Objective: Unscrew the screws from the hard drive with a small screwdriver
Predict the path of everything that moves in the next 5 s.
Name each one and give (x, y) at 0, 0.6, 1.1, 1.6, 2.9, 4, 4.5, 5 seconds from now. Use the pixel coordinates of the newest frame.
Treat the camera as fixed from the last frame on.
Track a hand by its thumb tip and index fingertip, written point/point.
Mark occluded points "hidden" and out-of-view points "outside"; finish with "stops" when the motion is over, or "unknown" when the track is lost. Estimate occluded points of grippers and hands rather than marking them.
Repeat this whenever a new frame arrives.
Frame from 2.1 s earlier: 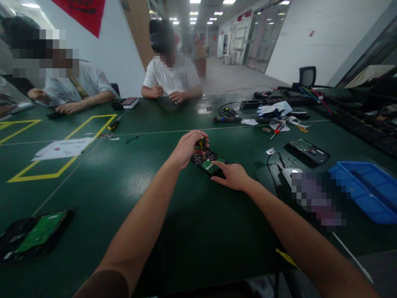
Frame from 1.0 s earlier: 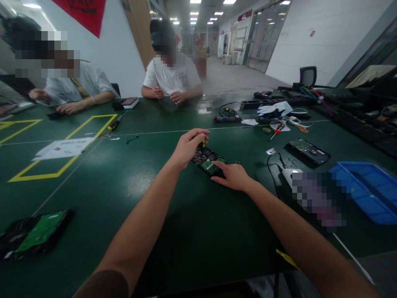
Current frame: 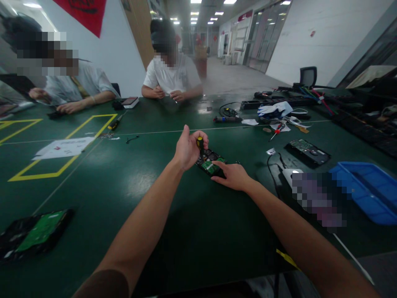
left hand: (185, 120)/(205, 140) (188, 122)/(206, 139) (196, 122)/(208, 141) (209, 131)/(203, 140) (208, 133)/(208, 139) stops
right hand: (213, 177)/(214, 161) (213, 177)/(214, 161) (213, 176)/(214, 161) (213, 177)/(214, 161) (212, 177)/(214, 161) (213, 177)/(214, 161) (213, 162)/(206, 142) (181, 181)/(175, 162)

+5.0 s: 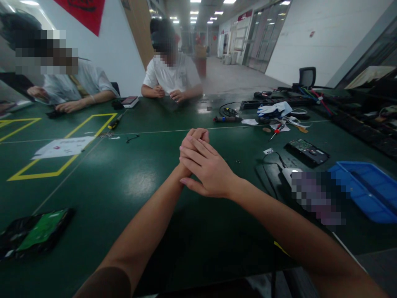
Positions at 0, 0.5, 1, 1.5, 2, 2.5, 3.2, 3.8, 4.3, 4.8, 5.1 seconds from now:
right hand: (183, 180)/(176, 161) (211, 166)/(205, 157) (221, 167)/(217, 161) (219, 169)/(215, 162) (218, 169)/(215, 163) (218, 170)/(215, 164) (218, 170)/(214, 164) (217, 173)/(216, 162) (220, 173)/(220, 166) stops

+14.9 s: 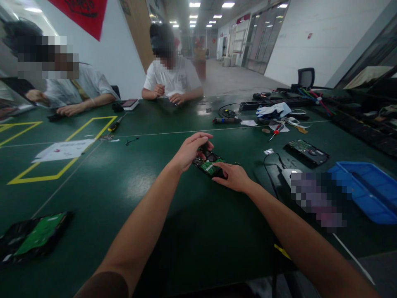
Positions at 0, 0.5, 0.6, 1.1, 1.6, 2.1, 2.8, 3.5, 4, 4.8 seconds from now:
left hand: (208, 137)/(211, 138) (202, 136)/(206, 140) (201, 137)/(207, 140) (203, 137)/(204, 138) (201, 136)/(205, 137) (204, 137)/(207, 140) (205, 137)/(206, 139) (204, 137)/(205, 138) (203, 136)/(206, 137) (202, 130)/(205, 136)

